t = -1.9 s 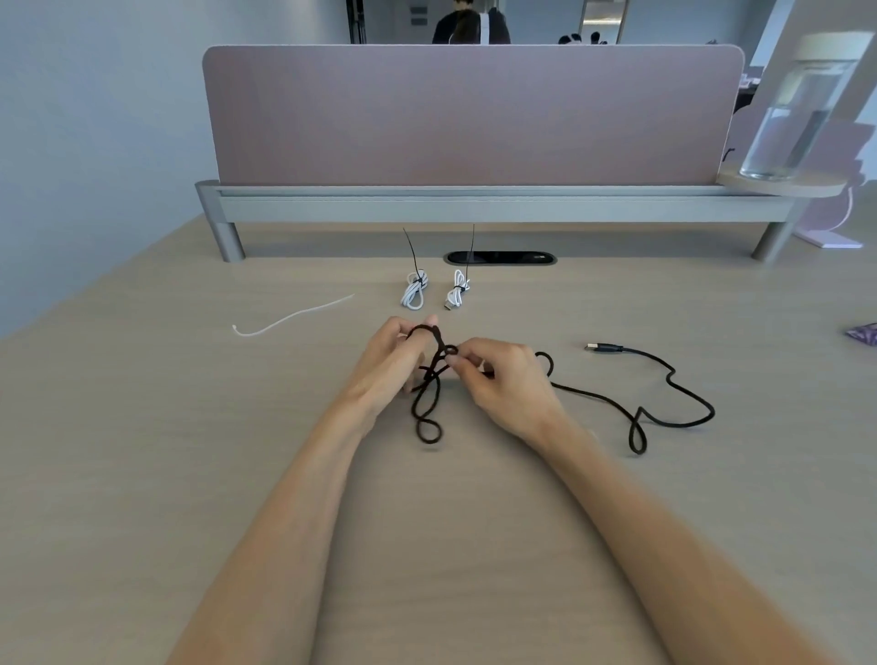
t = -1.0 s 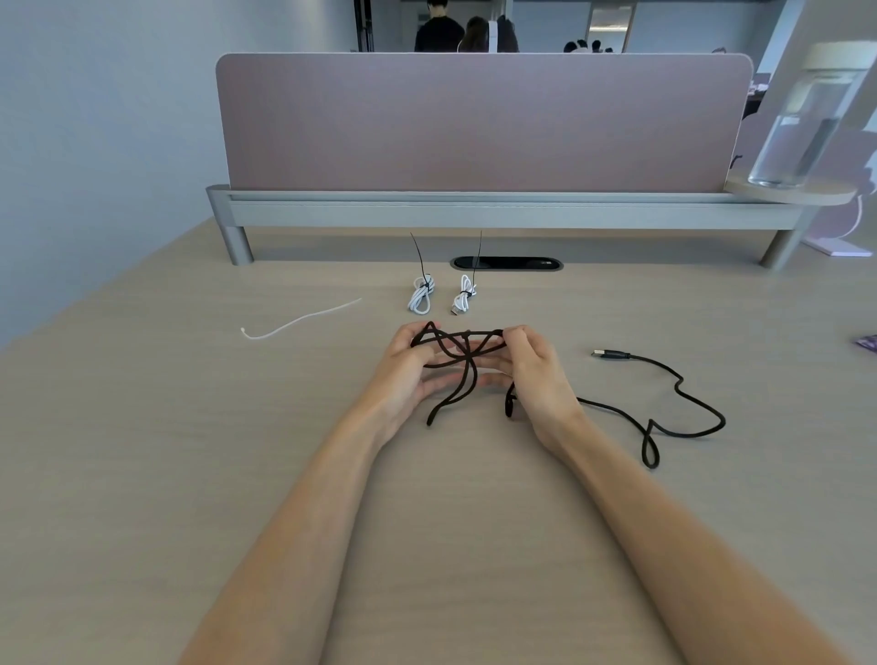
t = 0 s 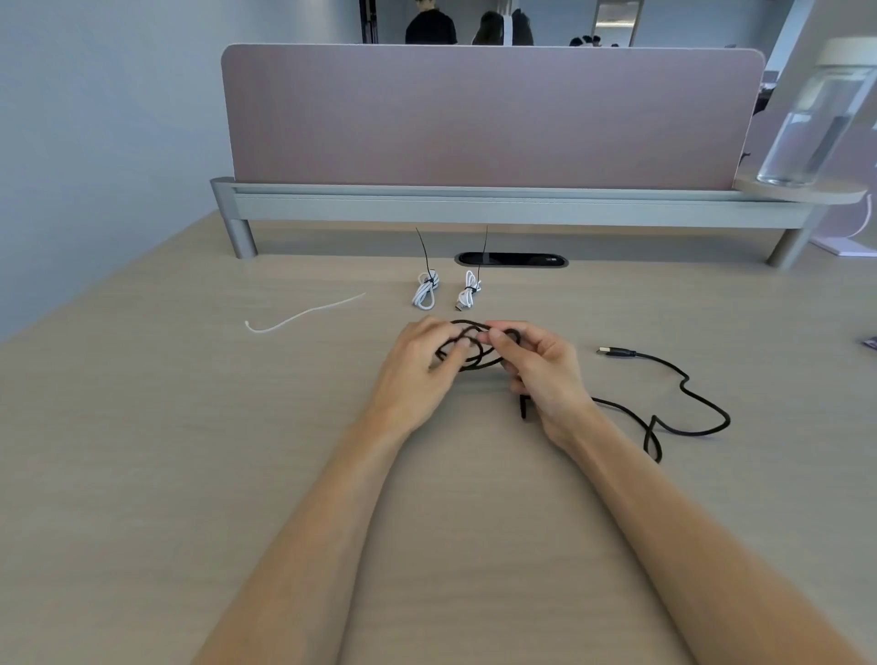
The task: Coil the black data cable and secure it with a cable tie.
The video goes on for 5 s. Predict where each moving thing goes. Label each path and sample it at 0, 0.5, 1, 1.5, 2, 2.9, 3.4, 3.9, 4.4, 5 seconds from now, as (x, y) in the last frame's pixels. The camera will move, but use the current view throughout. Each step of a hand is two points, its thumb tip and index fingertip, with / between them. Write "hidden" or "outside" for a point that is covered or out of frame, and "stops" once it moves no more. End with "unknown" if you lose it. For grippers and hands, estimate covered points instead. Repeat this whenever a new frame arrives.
black data cable: (480, 354) (485, 359) (483, 356) (512, 343) (476, 383) (484, 347) (484, 356) (495, 361) (503, 364) (493, 368)
left hand: (466, 340)/(474, 342) (394, 347)/(327, 307) (483, 366)/(476, 344) (392, 327)/(404, 329) (458, 362)/(459, 348) (460, 338)/(453, 343) (422, 342)/(448, 340) (452, 350)/(443, 349) (457, 375)/(442, 356) (459, 347)/(434, 353)
right hand: (493, 333)/(485, 330) (510, 349)/(496, 332) (496, 357)/(502, 330) (555, 358)/(537, 349) (470, 360)/(465, 363) (497, 346)/(491, 355) (504, 334)/(524, 356) (550, 326)/(529, 333) (537, 323)/(532, 326) (466, 368)/(465, 374)

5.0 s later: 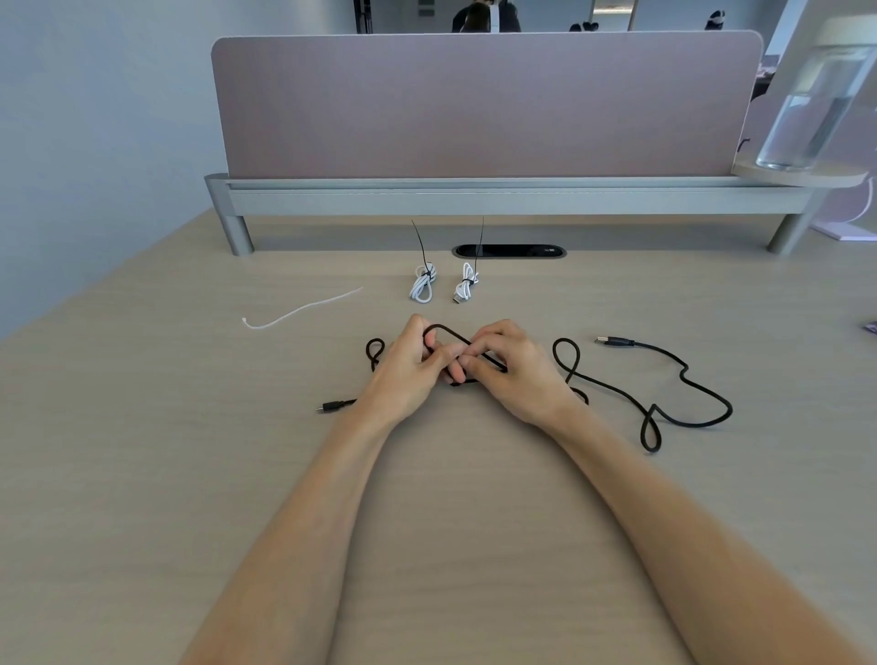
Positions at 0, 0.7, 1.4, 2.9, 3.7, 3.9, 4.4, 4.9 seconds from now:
black data cable: (491, 359) (534, 377) (491, 358) (519, 339) (574, 339) (630, 347) (672, 394) (695, 391)
left hand: (456, 340)/(431, 345) (424, 332)/(410, 336) (366, 308)/(383, 314) (456, 362)/(445, 379) (459, 357)/(450, 375) (453, 354)/(448, 369) (446, 352)/(440, 369) (450, 348)/(440, 364)
right hand: (463, 360)/(462, 366) (566, 314)/(547, 328) (510, 324)/(505, 333) (565, 341)/(556, 338) (470, 382)/(461, 368) (540, 344)/(535, 351) (547, 351)/(540, 350) (547, 351)/(535, 329)

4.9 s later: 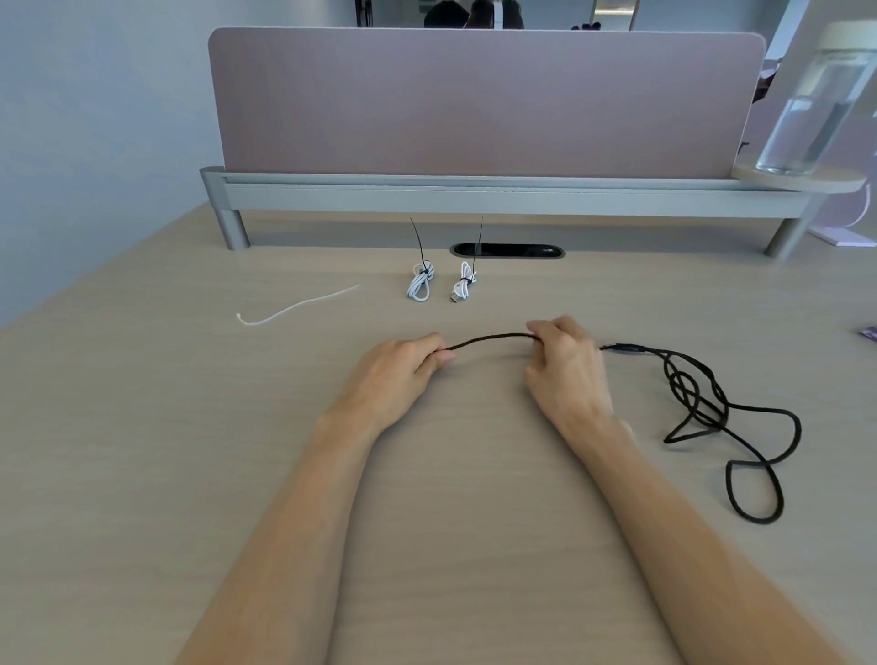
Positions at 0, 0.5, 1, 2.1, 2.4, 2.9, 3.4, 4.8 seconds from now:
left hand: (446, 347)/(437, 364) (439, 341)/(429, 369) (398, 327)/(402, 341) (472, 354)/(475, 390) (438, 320)/(440, 347) (439, 308)/(453, 319) (430, 312)/(456, 315) (383, 301)/(406, 317)
right hand: (544, 352)/(533, 329) (545, 328)/(532, 332) (506, 333)/(509, 362) (531, 300)/(517, 322) (520, 310)/(505, 308) (444, 356)/(458, 356) (454, 351)/(465, 352) (431, 380)/(430, 378)

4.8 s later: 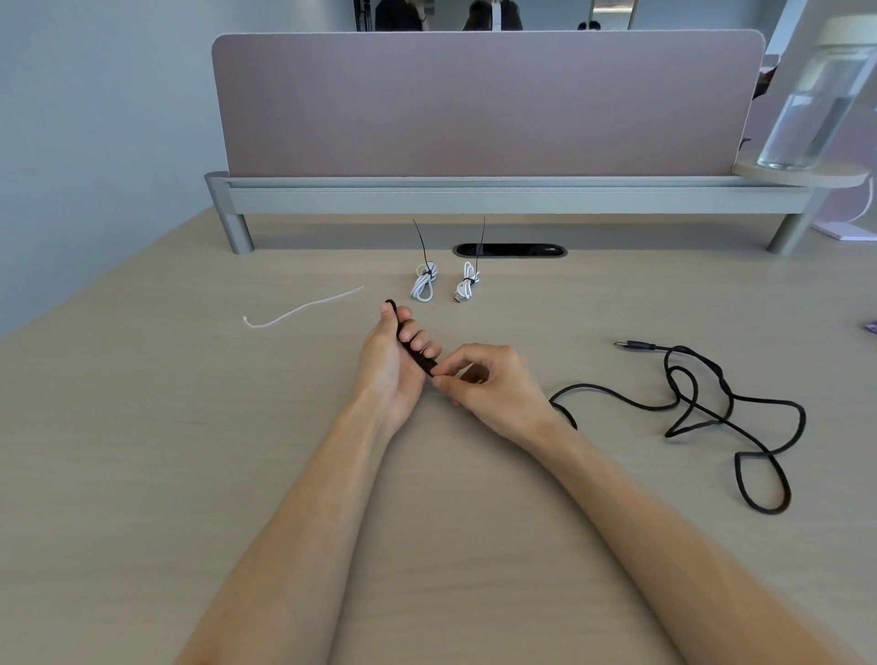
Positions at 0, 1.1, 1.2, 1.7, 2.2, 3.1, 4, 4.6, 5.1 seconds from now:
black data cable: (688, 403) (693, 404) (691, 402) (693, 407) (689, 417) (681, 425) (649, 420) (619, 408) (607, 405)
left hand: (388, 302)/(411, 318) (461, 338)/(463, 372) (450, 321)/(455, 352) (454, 321)/(472, 329) (410, 306)/(443, 322) (464, 349)/(469, 385) (443, 316)/(463, 343) (394, 303)/(420, 326) (425, 320)/(442, 351)
right hand: (436, 379)/(435, 378) (498, 338)/(521, 358) (497, 327)/(507, 349) (461, 350)/(466, 356) (451, 373)/(448, 370) (502, 336)/(508, 349) (458, 349)/(460, 348) (439, 393)/(424, 386) (475, 355)/(474, 362)

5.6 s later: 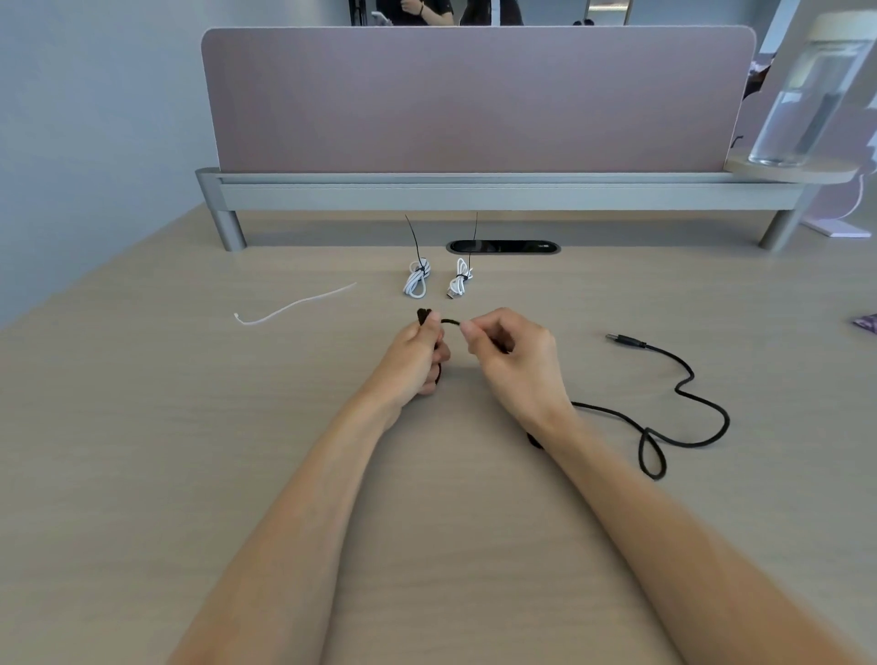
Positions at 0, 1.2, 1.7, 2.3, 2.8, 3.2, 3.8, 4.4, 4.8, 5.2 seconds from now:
black data cable: (589, 407) (576, 362) (551, 372) (406, 345) (433, 387) (439, 357) (454, 337) (450, 343) (439, 339) (419, 316)
left hand: (435, 311)/(437, 340) (430, 311)/(427, 338) (444, 306)/(441, 330) (394, 299)/(412, 308) (432, 330)/(444, 348) (440, 345)/(440, 367) (395, 328)/(388, 341) (439, 345)/(440, 354) (424, 338)/(420, 344) (419, 318)/(433, 329)
right hand: (469, 325)/(464, 335) (488, 330)/(474, 338) (455, 350)/(435, 339) (425, 382)/(421, 387) (457, 373)/(465, 381) (498, 335)/(498, 363) (542, 362)/(527, 331) (464, 341)/(476, 363) (492, 350)/(502, 359) (484, 334)/(485, 341)

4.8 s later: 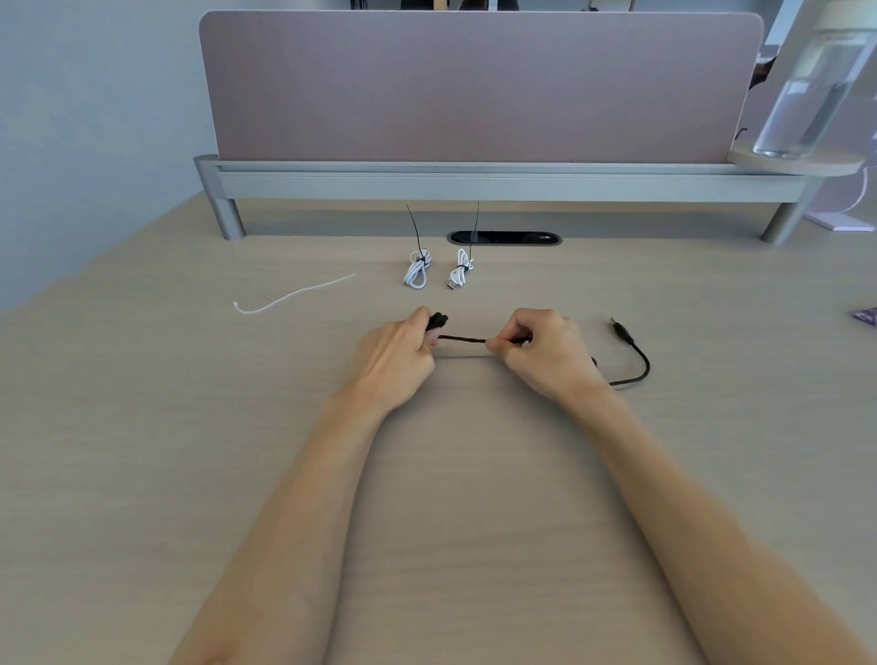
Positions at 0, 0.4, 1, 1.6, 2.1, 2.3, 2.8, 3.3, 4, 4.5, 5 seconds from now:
black data cable: (440, 329) (420, 306) (430, 333) (405, 338) (427, 331) (439, 368) (430, 335) (416, 339) (425, 333) (428, 344) (427, 344)
left hand: (425, 327)/(421, 334) (420, 307)/(434, 319) (430, 283)/(453, 308) (385, 282)/(406, 302) (435, 318)/(441, 348) (458, 340)/(457, 375) (428, 291)/(433, 329) (418, 295)/(428, 318) (434, 325)/(436, 348) (442, 312)/(442, 337) (446, 306)/(440, 330)
right hand: (492, 341)/(503, 349) (485, 324)/(486, 331) (454, 336)/(436, 330) (428, 365)/(410, 352) (473, 352)/(477, 359) (511, 328)/(520, 340) (454, 344)/(443, 352) (443, 349)/(431, 340) (478, 343)/(483, 349) (484, 310)/(500, 333) (450, 333)/(445, 343)

